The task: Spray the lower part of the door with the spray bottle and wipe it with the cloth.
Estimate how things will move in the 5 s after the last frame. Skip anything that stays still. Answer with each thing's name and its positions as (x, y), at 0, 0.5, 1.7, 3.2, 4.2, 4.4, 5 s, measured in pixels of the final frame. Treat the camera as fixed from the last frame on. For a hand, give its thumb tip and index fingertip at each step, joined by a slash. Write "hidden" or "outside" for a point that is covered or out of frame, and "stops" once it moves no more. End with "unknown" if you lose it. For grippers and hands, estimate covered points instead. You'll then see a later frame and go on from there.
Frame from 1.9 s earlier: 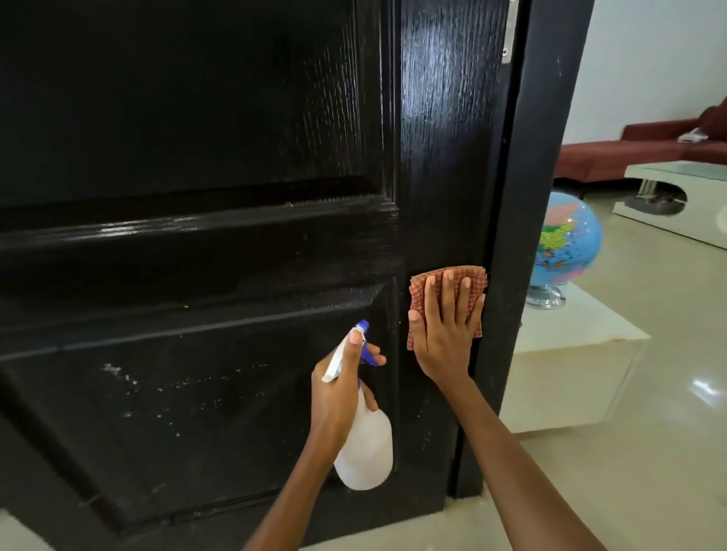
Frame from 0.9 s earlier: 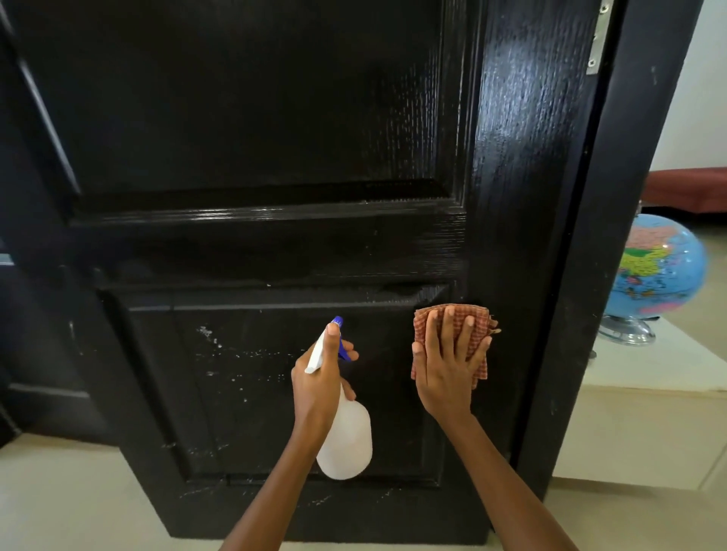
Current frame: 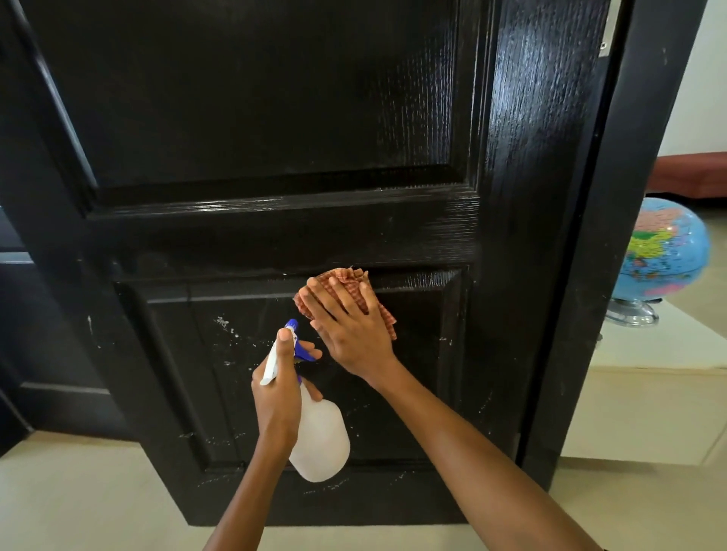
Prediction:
white spray bottle with blue nozzle: (316, 423) (324, 429) (230, 435) (83, 430) (80, 477) (82, 473) (120, 450)
red checkered cloth: (345, 302) (441, 309) (327, 296) (116, 261) (120, 283) (114, 287) (170, 292)
left hand: (283, 335)/(313, 352) (293, 342)/(320, 361) (195, 348)/(226, 362) (11, 346)/(63, 352) (28, 396)/(60, 401) (33, 392)/(63, 398) (76, 361)/(111, 371)
right hand: (317, 325)/(310, 288) (402, 308)/(425, 277) (302, 313)/(295, 277) (94, 291)/(67, 265) (97, 308)/(60, 279) (92, 314)/(55, 285) (155, 309)/(129, 276)

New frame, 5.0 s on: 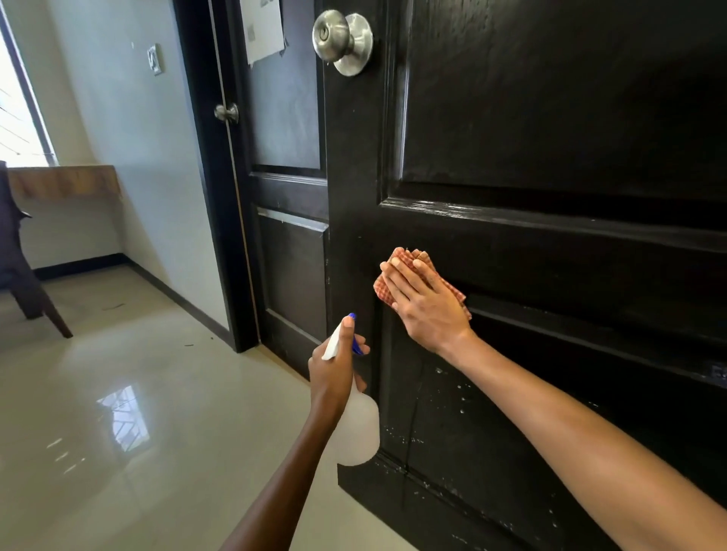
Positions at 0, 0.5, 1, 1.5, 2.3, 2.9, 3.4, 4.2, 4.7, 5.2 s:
white spray bottle with blue nozzle: (356, 414) (352, 408) (363, 407) (343, 395) (358, 409) (432, 451) (554, 508) outside outside outside
red checkered cloth: (418, 285) (407, 279) (429, 287) (372, 236) (412, 287) (617, 376) outside outside outside outside
left hand: (349, 323)/(362, 340) (341, 316)/(357, 332) (358, 311)/(371, 329) (328, 304)/(346, 315) (350, 312)/(365, 330) (449, 348)/(462, 375) (579, 387)/(586, 419) (628, 431)/(635, 467) (668, 466)/(669, 502) outside/(724, 506)
right hand: (400, 296)/(392, 261) (385, 291)/(376, 255) (404, 299)/(398, 261) (356, 264)/(338, 232) (399, 301)/(384, 268) (601, 381)/(633, 343) outside outside outside outside

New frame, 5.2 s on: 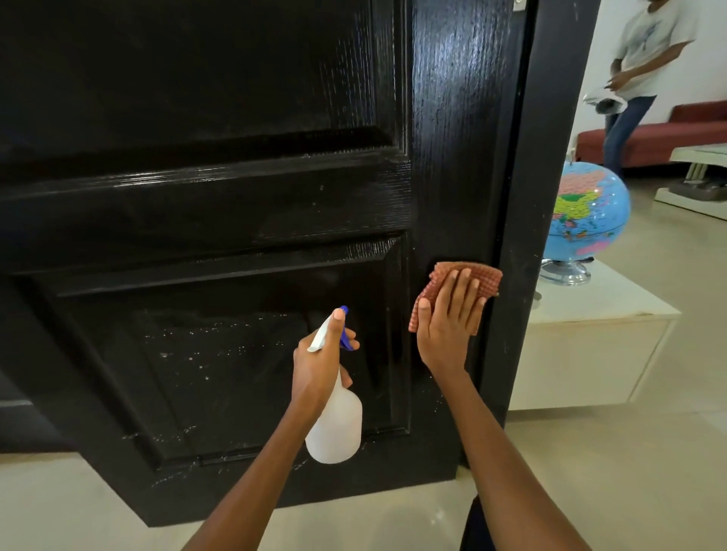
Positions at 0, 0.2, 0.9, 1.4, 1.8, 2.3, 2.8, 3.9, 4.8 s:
white spray bottle with blue nozzle: (335, 410) (347, 405) (326, 420) (322, 410) (319, 404) (275, 429) (207, 445) (169, 462) (106, 470)
red checkered cloth: (457, 295) (448, 265) (409, 338) (394, 328) (389, 263) (389, 358) (268, 347) (356, 384) (278, 328)
left hand: (336, 315)/(352, 338) (349, 313)/(361, 341) (323, 327)/(338, 354) (313, 321)/(330, 345) (299, 317)/(319, 338) (252, 344)/(273, 362) (180, 358)/(212, 373) (171, 378)/(199, 396) (88, 386)/(126, 397)
right hand: (433, 299)/(465, 274) (422, 277)/(442, 243) (378, 350)/(394, 316) (366, 337)/(391, 307) (360, 272)/(386, 242) (359, 366)/(383, 335) (256, 371)/(239, 341) (347, 376)/(381, 376) (254, 334)/(275, 306)

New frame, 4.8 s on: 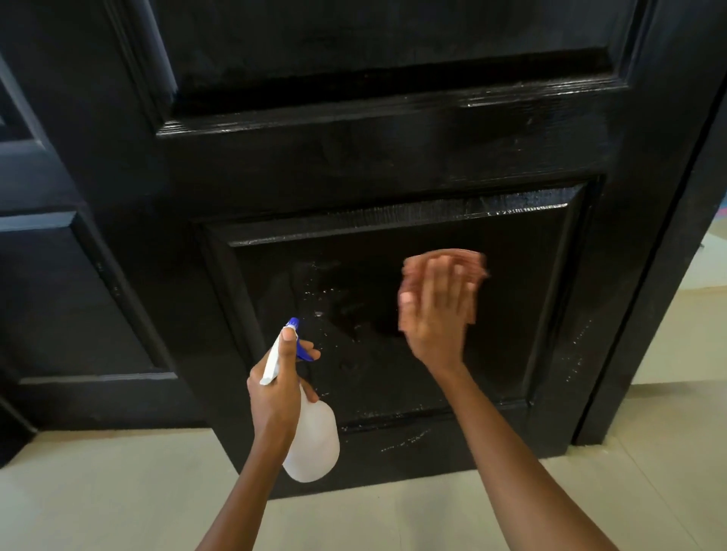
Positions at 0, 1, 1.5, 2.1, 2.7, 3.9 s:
white spray bottle with blue nozzle: (310, 424) (295, 443) (298, 422) (258, 451) (290, 470) (288, 503)
red checkered cloth: (441, 285) (414, 285) (409, 291) (297, 353) (422, 298) (422, 341)
left hand: (284, 336)/(308, 351) (278, 347)/(301, 366) (277, 333)/(300, 357) (217, 378)/(245, 386) (257, 391)/(282, 403) (267, 421)/(287, 426)
right hand: (409, 293)/(440, 261) (390, 309)/(395, 270) (381, 308)/(391, 272) (301, 385)/(267, 372) (389, 309)/(411, 278) (404, 351)/(433, 332)

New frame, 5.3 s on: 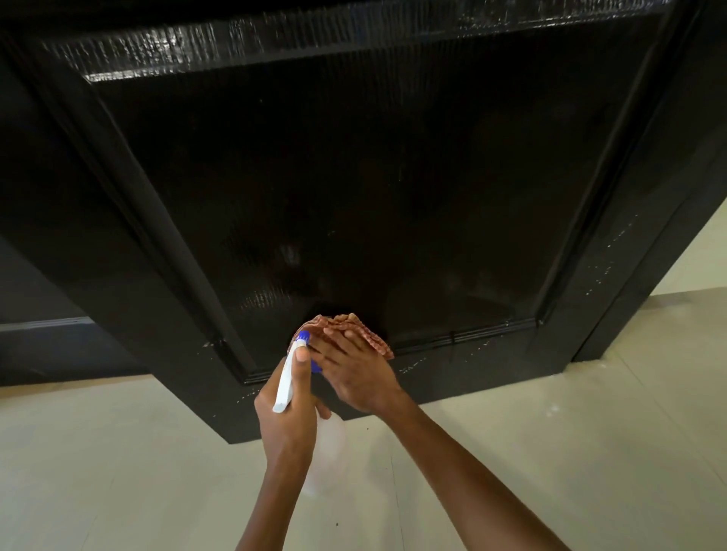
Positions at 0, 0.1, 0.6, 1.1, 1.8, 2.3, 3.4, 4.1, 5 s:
white spray bottle with blue nozzle: (325, 437) (325, 434) (344, 426) (334, 434) (267, 476) (280, 480) (298, 477) (197, 460) (177, 516)
red checkered cloth: (344, 337) (380, 318) (443, 284) (492, 324) (366, 364) (431, 347) (453, 321) (240, 184) (262, 278)
left hand: (292, 353)/(316, 357) (292, 352)/(320, 359) (305, 344)/(331, 350) (305, 362)/(329, 362) (240, 389)/(270, 400) (256, 390)/(283, 400) (277, 380)/(303, 395) (140, 374)/(179, 372) (122, 391)/(165, 407)
right hand: (335, 357)/(315, 326) (361, 340)/(353, 309) (399, 296)/(424, 267) (489, 312)/(516, 313) (370, 352)/(398, 346) (425, 334)/(451, 336) (413, 326)/(437, 296) (223, 236)/(169, 186) (243, 314)/(194, 290)

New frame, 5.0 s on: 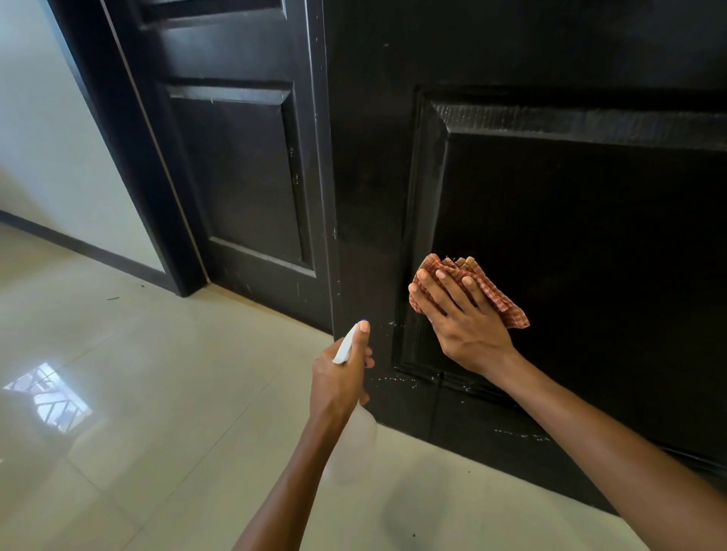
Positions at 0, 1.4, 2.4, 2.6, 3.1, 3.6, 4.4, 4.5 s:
white spray bottle with blue nozzle: (354, 429) (334, 411) (305, 437) (294, 451) (320, 454) (308, 461) (306, 486) (311, 487)
red checkered cloth: (466, 292) (392, 363) (375, 360) (368, 387) (438, 382) (377, 372) (459, 436) (464, 438)
left hand: (359, 326)/(366, 351) (321, 326)/(333, 339) (300, 349)/(317, 367) (286, 360)/(307, 379) (318, 360)/(336, 382) (305, 367)/(323, 391) (307, 388)/(324, 411) (313, 387)/(329, 411)
right hand: (435, 313)/(416, 280) (391, 382)/(360, 368) (376, 379)/(342, 366) (367, 409)/(342, 398) (438, 403)/(404, 377) (373, 389)/(346, 369) (468, 453)/(429, 437) (474, 457)/(436, 440)

